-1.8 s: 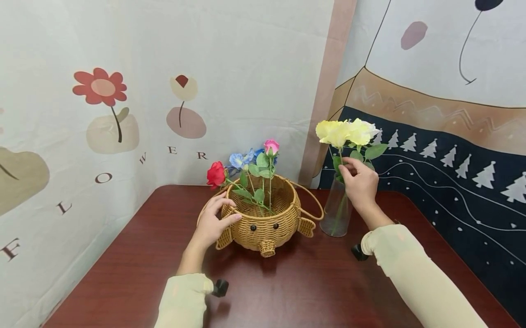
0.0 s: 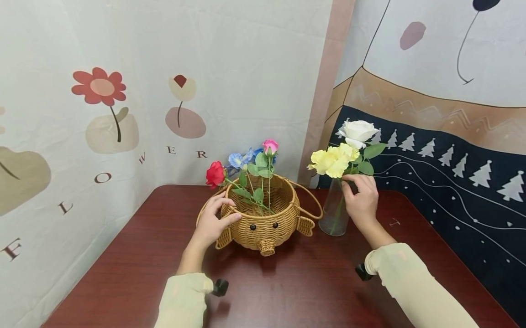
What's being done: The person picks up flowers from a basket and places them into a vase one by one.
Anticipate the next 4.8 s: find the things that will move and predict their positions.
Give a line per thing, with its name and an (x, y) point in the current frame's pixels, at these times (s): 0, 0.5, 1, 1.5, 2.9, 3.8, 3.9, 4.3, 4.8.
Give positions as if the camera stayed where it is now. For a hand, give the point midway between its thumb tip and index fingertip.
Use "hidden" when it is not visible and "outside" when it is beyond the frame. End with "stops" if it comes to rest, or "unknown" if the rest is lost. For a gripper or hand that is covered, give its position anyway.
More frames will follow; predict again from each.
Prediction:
right hand: (337, 179) (341, 187) (329, 196) (308, 197) (259, 168) (255, 172) (256, 172) (260, 167) (262, 165)

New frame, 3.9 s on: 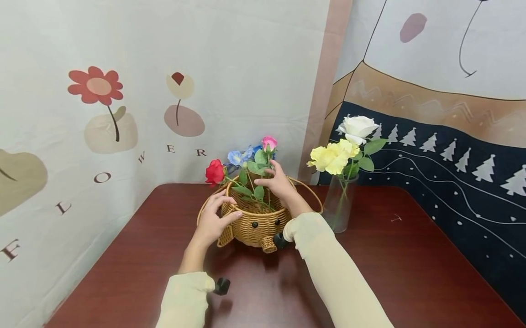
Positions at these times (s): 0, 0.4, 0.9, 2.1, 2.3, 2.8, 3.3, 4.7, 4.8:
pink rose: (270, 146) (273, 149) (270, 144) (265, 138) (265, 137) (266, 134) (273, 131) (321, 141) (323, 141)
right hand: (256, 169) (260, 165) (261, 163) (258, 166) (258, 167) (259, 167) (264, 165) (290, 171) (292, 171)

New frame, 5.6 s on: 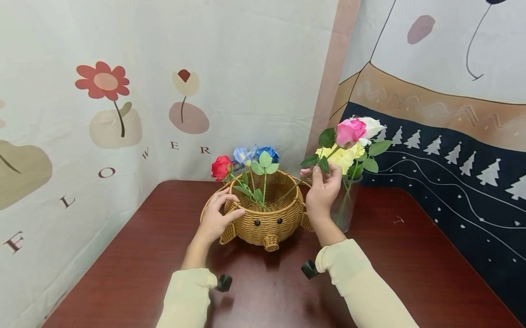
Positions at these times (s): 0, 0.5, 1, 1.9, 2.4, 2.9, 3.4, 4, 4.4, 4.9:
pink rose: (349, 134) (380, 131) (413, 130) (445, 103) (468, 78) (460, 73) (436, 97) (416, 121) (398, 131) (390, 136)
right hand: (313, 164) (336, 161) (366, 162) (397, 147) (410, 127) (406, 122) (392, 137) (373, 155) (362, 164) (357, 169)

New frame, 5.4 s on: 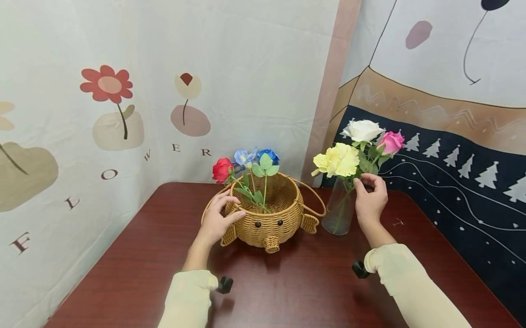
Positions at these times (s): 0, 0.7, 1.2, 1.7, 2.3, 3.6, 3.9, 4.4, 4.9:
right hand: (354, 176) (352, 186) (343, 196) (321, 197) (299, 189) (261, 171) (259, 175) (256, 179) (255, 179)

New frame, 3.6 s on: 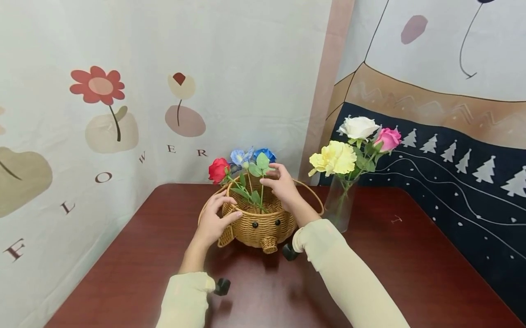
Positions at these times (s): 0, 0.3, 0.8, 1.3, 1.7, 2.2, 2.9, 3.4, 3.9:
dark blue rose: (265, 154) (265, 154) (265, 154) (267, 156) (272, 158) (274, 151) (273, 147) (274, 144) (285, 139)

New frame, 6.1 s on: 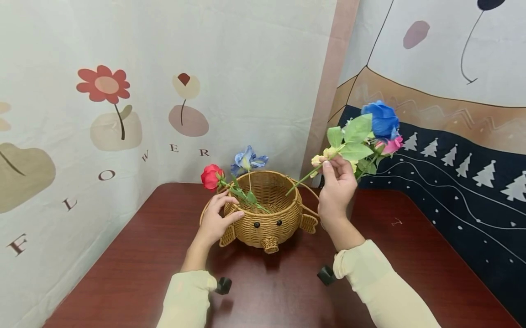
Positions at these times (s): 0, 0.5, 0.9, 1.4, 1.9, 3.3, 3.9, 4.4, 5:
dark blue rose: (380, 122) (414, 121) (446, 117) (476, 112) (478, 121) (437, 153) (419, 145) (406, 148) (407, 150)
right hand: (321, 158) (352, 155) (373, 149) (389, 141) (394, 143) (378, 164) (366, 163) (358, 169) (357, 177)

